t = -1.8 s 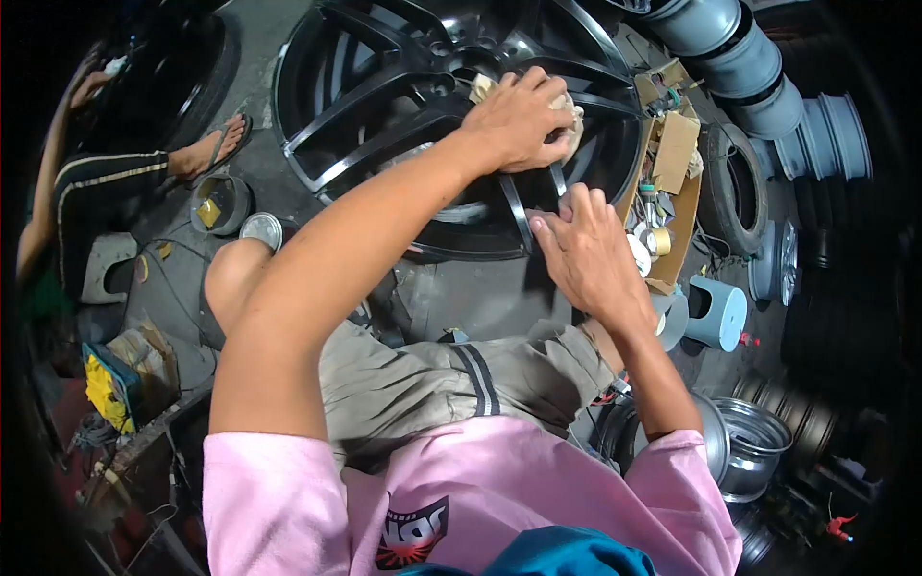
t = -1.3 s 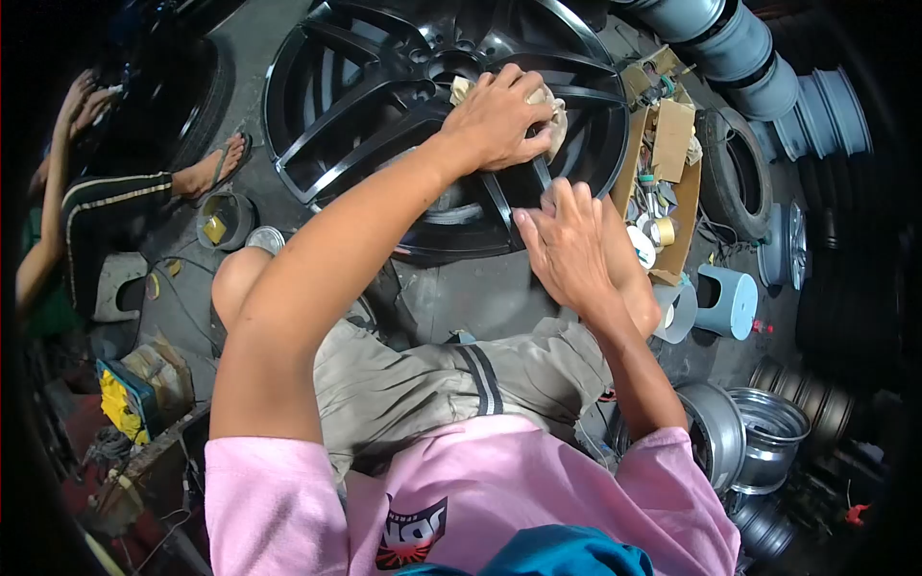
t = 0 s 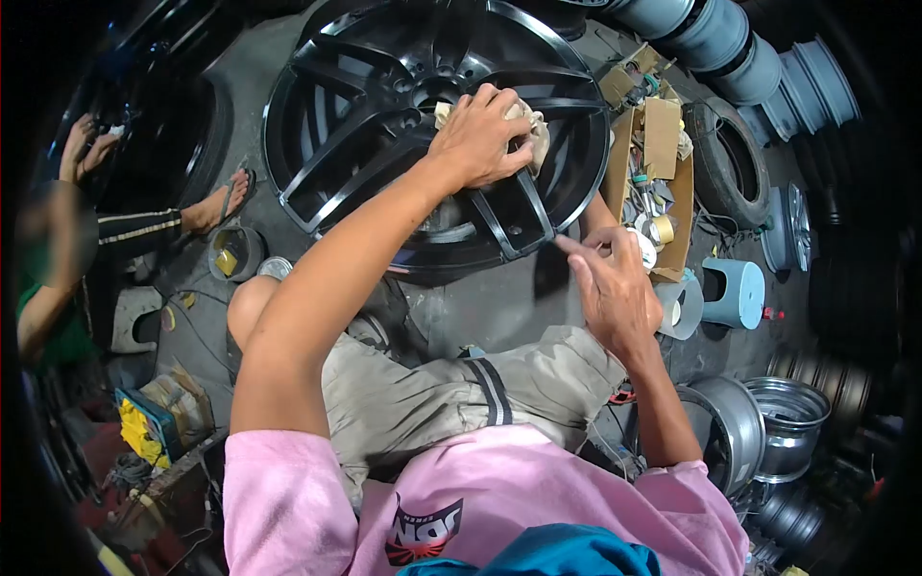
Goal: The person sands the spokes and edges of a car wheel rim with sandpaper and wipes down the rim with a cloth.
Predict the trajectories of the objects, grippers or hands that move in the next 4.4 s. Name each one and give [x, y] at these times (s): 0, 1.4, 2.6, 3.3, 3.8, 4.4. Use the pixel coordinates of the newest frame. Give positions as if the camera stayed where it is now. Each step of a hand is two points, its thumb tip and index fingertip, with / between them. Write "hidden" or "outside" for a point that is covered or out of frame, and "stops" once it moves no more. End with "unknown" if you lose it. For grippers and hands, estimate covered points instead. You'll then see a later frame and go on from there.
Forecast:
small dark sandpaper piece: [565, 240] [542, 245] [562, 241] [557, 241] [550, 241] [526, 258]
right hand: [568, 272]/[561, 252] [538, 283]/[542, 243] [558, 273]/[563, 238] [547, 277]/[556, 241] [543, 276]/[549, 241] [525, 292]/[523, 256]

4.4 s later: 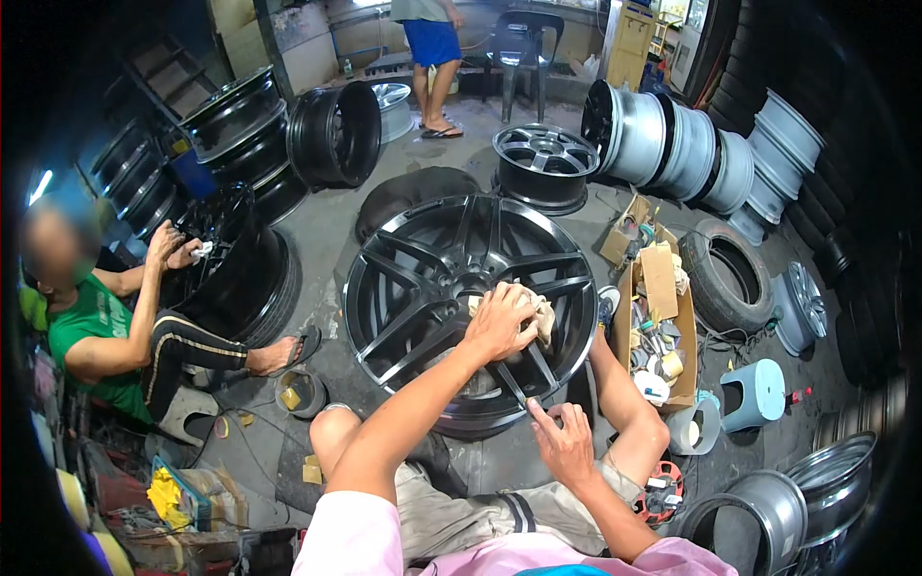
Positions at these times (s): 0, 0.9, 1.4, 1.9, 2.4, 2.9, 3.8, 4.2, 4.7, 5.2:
black alloy wheel rim: [470, 304] [470, 304] [483, 312] [493, 314] [483, 311] [473, 309] stops
beige cloth: [530, 314] [532, 313] [554, 366] [557, 361] [536, 326] [514, 326] [508, 313] [491, 307] stops
small dark sandpaper piece: [534, 403] [561, 383] [552, 408] [543, 429] [537, 413] hidden hidden hidden hidden hidden
left hand: [536, 326]/[531, 315] [532, 315]/[529, 294] [567, 396]/[566, 381] [559, 390]/[554, 376] [538, 314]/[520, 304] [533, 317]/[518, 302] [507, 296]/[493, 286] [508, 221]/[505, 219] unknown
right hand: [537, 428]/[531, 401] [561, 406]/[559, 380] [528, 471]/[523, 460] [540, 441]/[537, 428] [529, 429]/[540, 406] [829, 310]/[831, 316] unknown

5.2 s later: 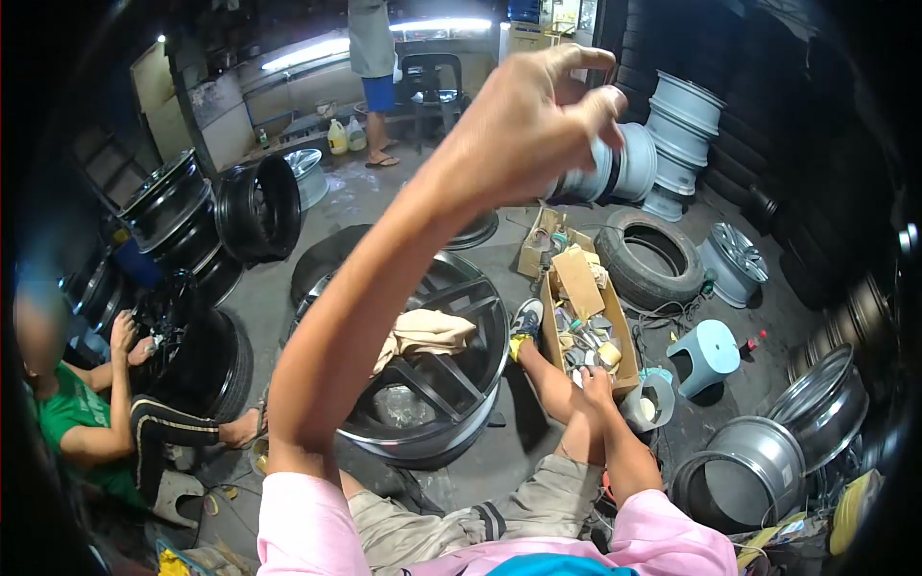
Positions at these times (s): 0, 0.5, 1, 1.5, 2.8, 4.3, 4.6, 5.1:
small dark sandpaper piece: hidden hidden hidden hidden [375, 169] [333, 293] [354, 298] [319, 303]
left hand: [616, 104]/[616, 74] [715, 229]/[714, 200] [698, 477]/[717, 462] outside [356, 184]/[364, 187] [326, 302]/[320, 298] [343, 312]/[340, 305] [314, 318]/[310, 311]
right hand: [584, 367]/[586, 371] [583, 369]/[583, 375] [585, 370]/[587, 375] [582, 371]/[586, 377] [404, 137]/[431, 127] [867, 297]/[878, 311] [825, 267]/[834, 280] [596, 53]/[577, 46]

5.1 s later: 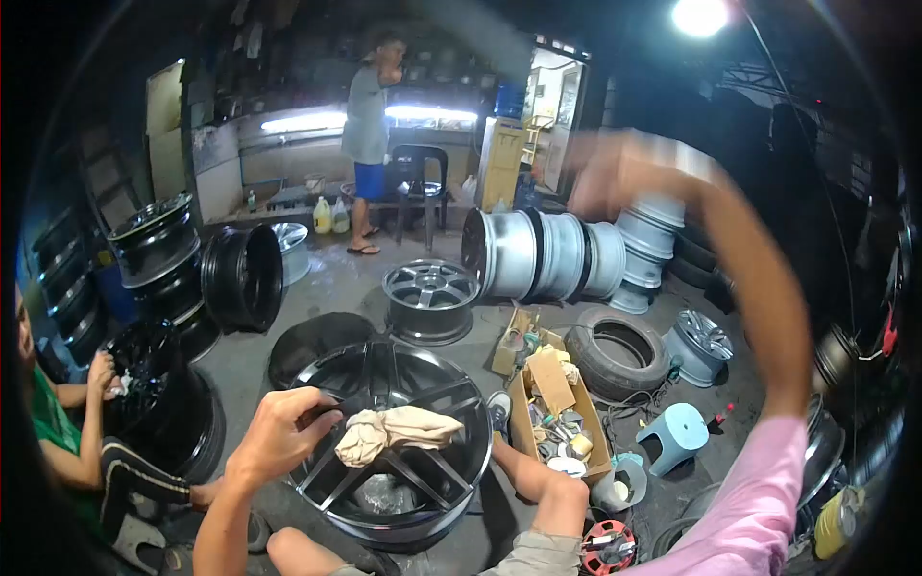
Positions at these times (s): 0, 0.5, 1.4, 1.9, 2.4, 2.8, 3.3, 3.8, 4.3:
beige cloth: [395, 432] [395, 432] [395, 432] [395, 432] [423, 423] [497, 527] [428, 471] [415, 463] [412, 463]
small dark sandpaper piece: [340, 405] [329, 401] hidden hidden hidden hidden [545, 454] [531, 456] [529, 462]
left hand: [336, 418]/[331, 410] [331, 410]/[325, 402] [556, 415]/[568, 375] [365, 405]/[352, 387] [423, 432]/[407, 433] [481, 542]/[473, 538] [437, 447]/[421, 433] [472, 510]/[441, 488] [469, 495]/[446, 491]
right hand: [598, 200]/[581, 189] [588, 514]/[566, 521] [635, 364]/[629, 365] [654, 421]/[653, 426] [558, 443]/[558, 446] [545, 449]/[546, 452] [543, 451]/[546, 457] [535, 456]/[537, 458] [532, 462]/[537, 460]

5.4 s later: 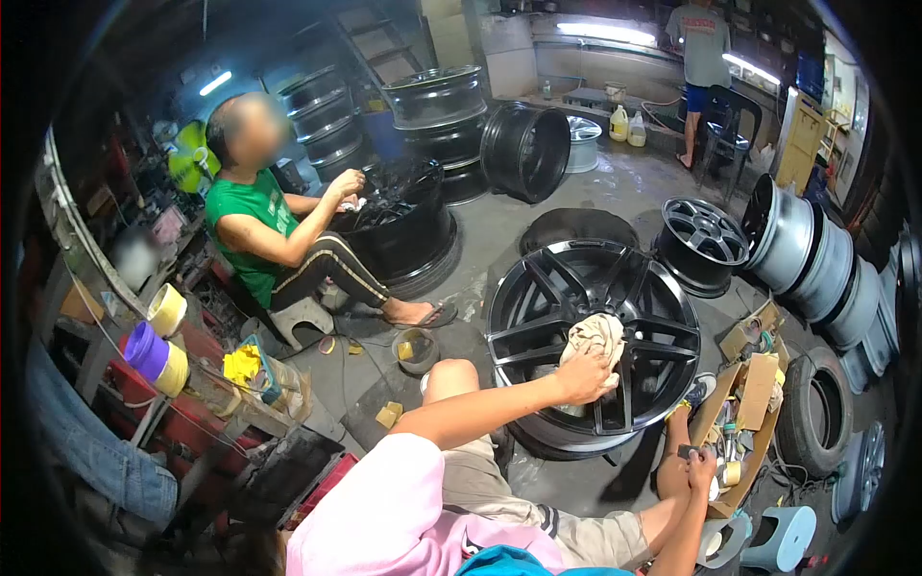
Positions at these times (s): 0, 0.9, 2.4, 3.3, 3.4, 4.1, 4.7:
beige cloth: [595, 343] [648, 303] [614, 304] stops
left hand: [612, 388]/[601, 372] [650, 246]/[646, 263] [641, 420]/[634, 399] [619, 435]/[602, 406] [613, 433]/[597, 408] [611, 406]/[586, 383] [607, 447]/[587, 421]

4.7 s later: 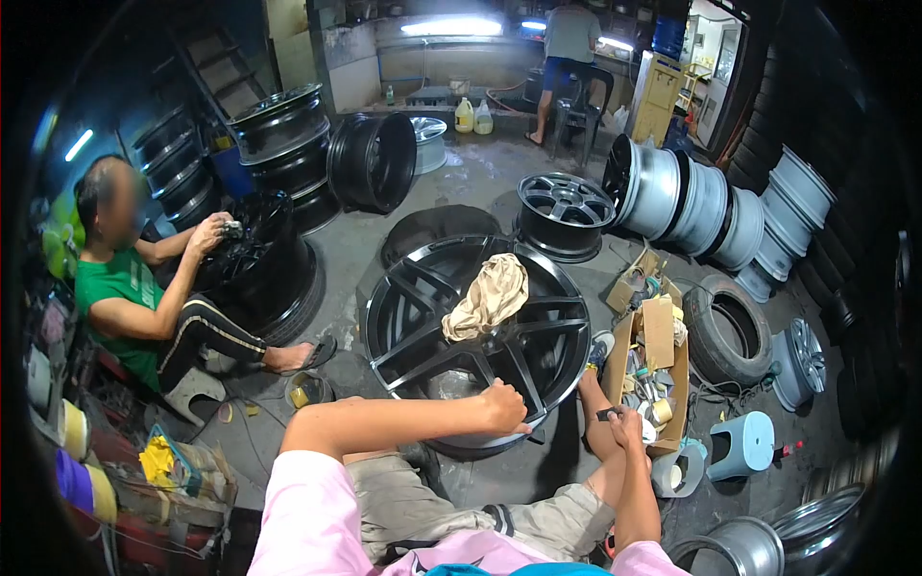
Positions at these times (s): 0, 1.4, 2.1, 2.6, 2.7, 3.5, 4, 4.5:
left hand: [528, 435]/[498, 416] [527, 433]/[515, 412] [516, 432]/[513, 411] [518, 432]/[513, 412] [518, 433]/[513, 413] [519, 435]/[515, 411] [526, 428]/[521, 407] [534, 455]/[537, 407]

